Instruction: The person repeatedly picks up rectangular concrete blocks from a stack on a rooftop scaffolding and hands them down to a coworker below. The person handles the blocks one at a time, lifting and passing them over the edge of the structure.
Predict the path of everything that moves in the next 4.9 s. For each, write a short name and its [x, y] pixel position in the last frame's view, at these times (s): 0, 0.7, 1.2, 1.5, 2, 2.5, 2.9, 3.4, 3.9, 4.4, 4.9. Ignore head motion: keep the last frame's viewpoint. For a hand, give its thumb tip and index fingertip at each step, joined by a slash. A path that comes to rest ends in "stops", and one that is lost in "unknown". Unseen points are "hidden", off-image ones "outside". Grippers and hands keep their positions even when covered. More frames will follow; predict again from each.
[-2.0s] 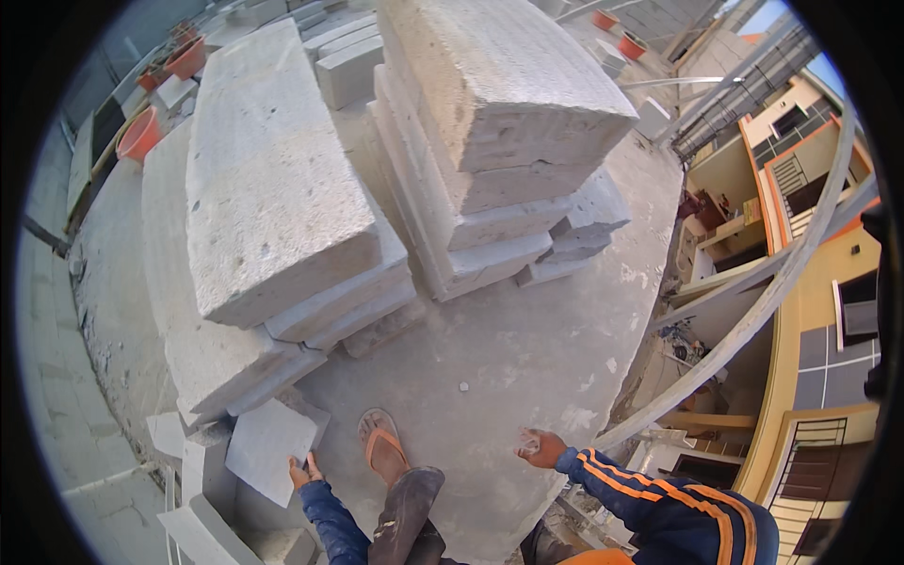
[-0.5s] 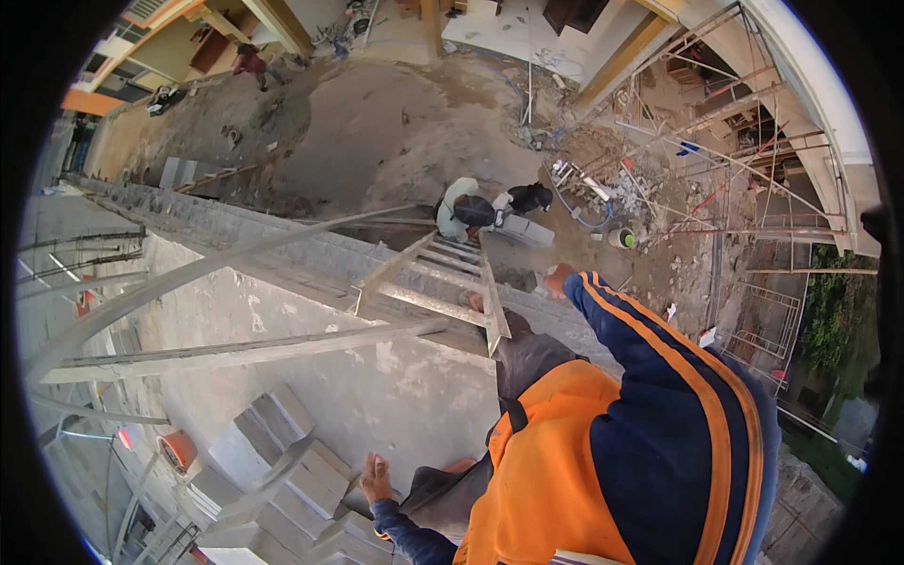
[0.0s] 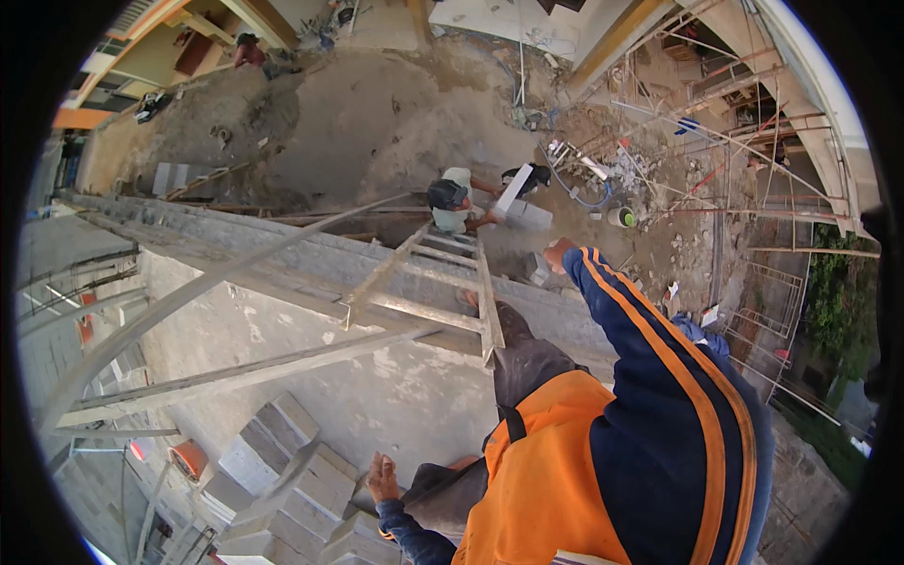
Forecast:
long white concrete block: [513, 192] [513, 192] [525, 219] [547, 224] [454, 545] [344, 551] [386, 540] [446, 535] [466, 533] [469, 542] [473, 547]
left hand: [386, 459]/[379, 452] [384, 475]/[378, 471] [390, 474]/[381, 471] [415, 444]/[411, 440] [452, 320]/[467, 304] [374, 362]/[362, 303] [429, 493]/[405, 464] [477, 527]/[502, 508] [481, 531]/[499, 527] [451, 549]/[447, 547] [459, 544]/[454, 544]
right hand: [550, 265]/[555, 261] [578, 219]/[581, 239] [537, 227]/[561, 236] [571, 237]/[598, 225] [665, 297]/[624, 170] unknown

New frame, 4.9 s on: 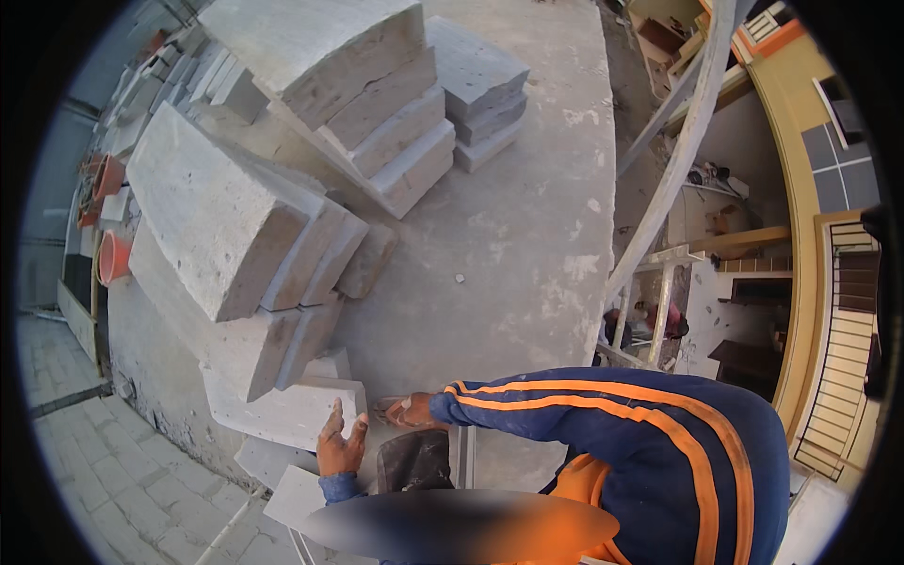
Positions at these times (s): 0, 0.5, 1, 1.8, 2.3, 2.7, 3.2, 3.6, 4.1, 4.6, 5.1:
stained square concrete block: hidden hidden [667, 348] [667, 348] [625, 373] [623, 383] [659, 389] [725, 377] [667, 308] [505, 317] [441, 288]
left hand: [367, 417]/[337, 401] [490, 347]/[471, 324] [542, 327]/[522, 304] [503, 326]/[481, 310] [487, 298]/[478, 288] [451, 288]/[424, 283] [519, 326]/[492, 315] [544, 338]/[521, 323] [533, 290]/[506, 273] [505, 317]/[477, 292] [508, 333]/[481, 313]
right hand: [400, 422]/[405, 410] [711, 338]/[695, 330] [616, 421]/[610, 426] [646, 414]/[623, 420] [613, 386]/[593, 392] [611, 384]/[595, 387] [646, 412]/[633, 411] [720, 405]/[708, 398] [698, 324]/[675, 305] [525, 339]/[533, 326] [470, 307]/[470, 311]

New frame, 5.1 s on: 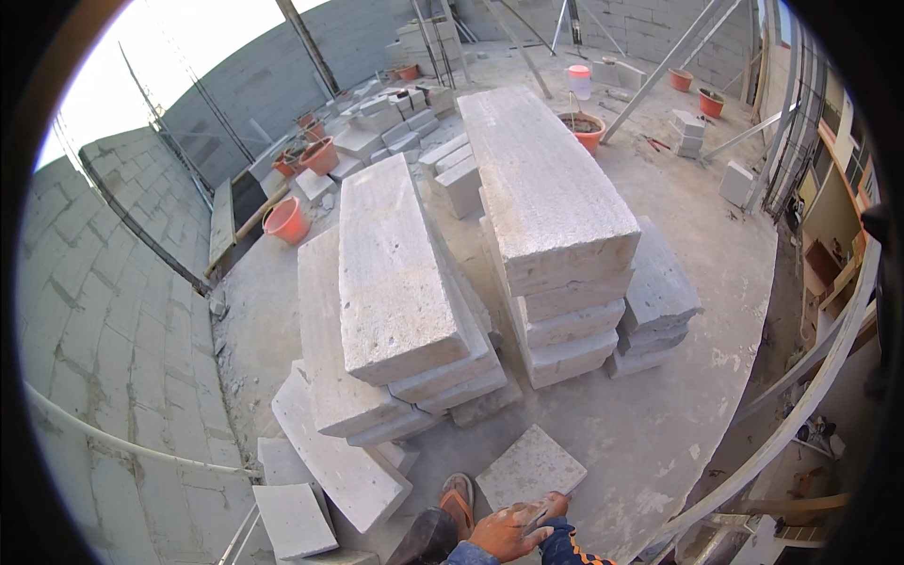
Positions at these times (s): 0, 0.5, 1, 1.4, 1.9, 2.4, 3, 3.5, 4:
left hand: [554, 530]/[546, 503] [572, 525]/[563, 497] [572, 552]/[569, 526] outside/[577, 557] [584, 559]/[584, 534] [577, 530]/[573, 506] [547, 493]/[542, 472] [572, 515]/[568, 498] outside
right hand: [541, 486]/[538, 489] [562, 490]/[552, 492] outside outside outside outside outside outside unknown

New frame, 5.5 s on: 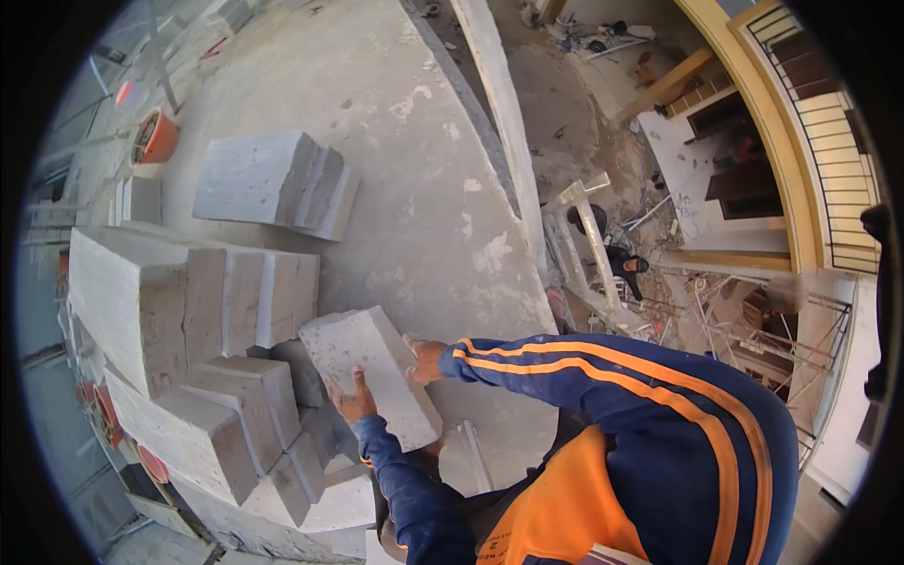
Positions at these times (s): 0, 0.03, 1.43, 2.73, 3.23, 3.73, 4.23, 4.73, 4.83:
left hand: [359, 369]/[328, 374] [362, 369]/[331, 373] [576, 201]/[569, 184] [553, 279]/[544, 256] [550, 262]/[533, 237] [548, 289]/[524, 261] [549, 274]/[524, 238] [545, 225]/[529, 188] [547, 229]/[529, 191]
right hand: [413, 374]/[412, 340] [421, 370]/[419, 335] [581, 330]/[583, 320] [608, 329]/[613, 314] [608, 327]/[613, 308] [601, 312]/[607, 301] [595, 315]/[600, 297] [603, 322]/[599, 309] [602, 317]/[598, 306]

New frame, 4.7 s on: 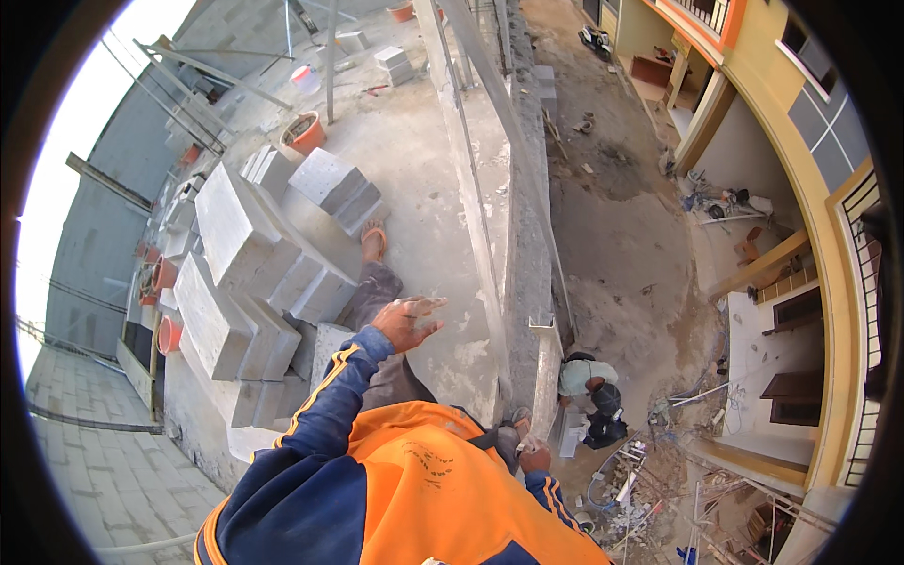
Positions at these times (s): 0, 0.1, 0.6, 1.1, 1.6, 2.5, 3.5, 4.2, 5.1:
left hand: [439, 325]/[444, 301] [440, 328]/[446, 303] [459, 342]/[473, 323] [416, 338]/[421, 314] [414, 325]/[407, 302] [378, 347]/[365, 331] [365, 340]/[355, 326] [368, 337]/[359, 322] [381, 335]/[374, 318]
right hand: [526, 447]/[530, 436] [525, 442]/[529, 433] [515, 436]/[524, 427] [538, 482]/[535, 486] [549, 486]/[545, 488] [581, 426]/[581, 432] [533, 438]/[533, 440] [576, 451]/[569, 456] [601, 463]/[598, 464]

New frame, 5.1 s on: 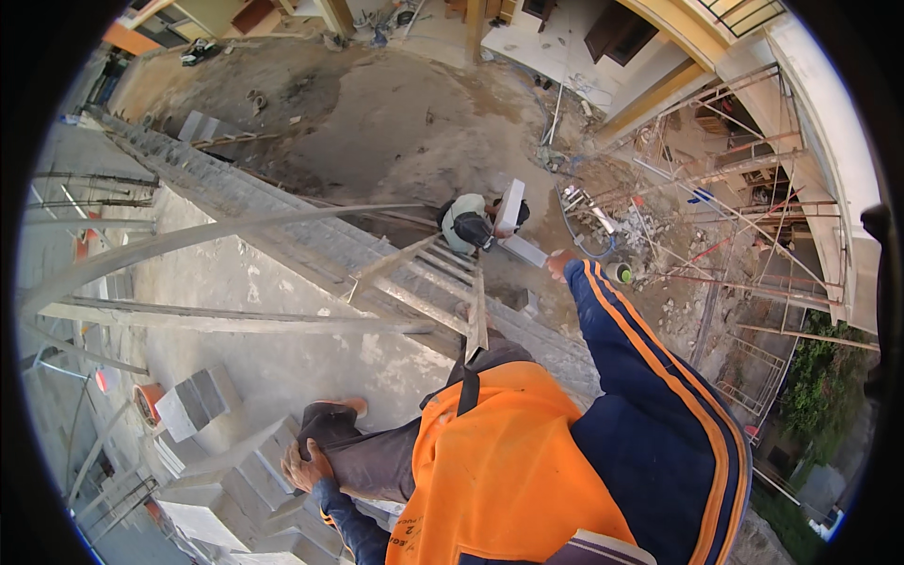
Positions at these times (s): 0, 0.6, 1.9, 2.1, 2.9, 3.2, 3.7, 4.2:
long smooth concrete block: [510, 206] [510, 206] [542, 270] [538, 284] [516, 338] [431, 349] [367, 391] [338, 373]
left hand: [311, 443]/[296, 442] [389, 403]/[377, 389] [402, 395]/[389, 383] [421, 353]/[416, 343] [368, 361]/[380, 320] [309, 402]/[332, 403] [273, 368]/[282, 379] [271, 332]/[275, 340]
right hand: [544, 264]/[545, 266] [569, 214]/[578, 232] [561, 276]/[578, 241] [579, 284]/[585, 206] unknown

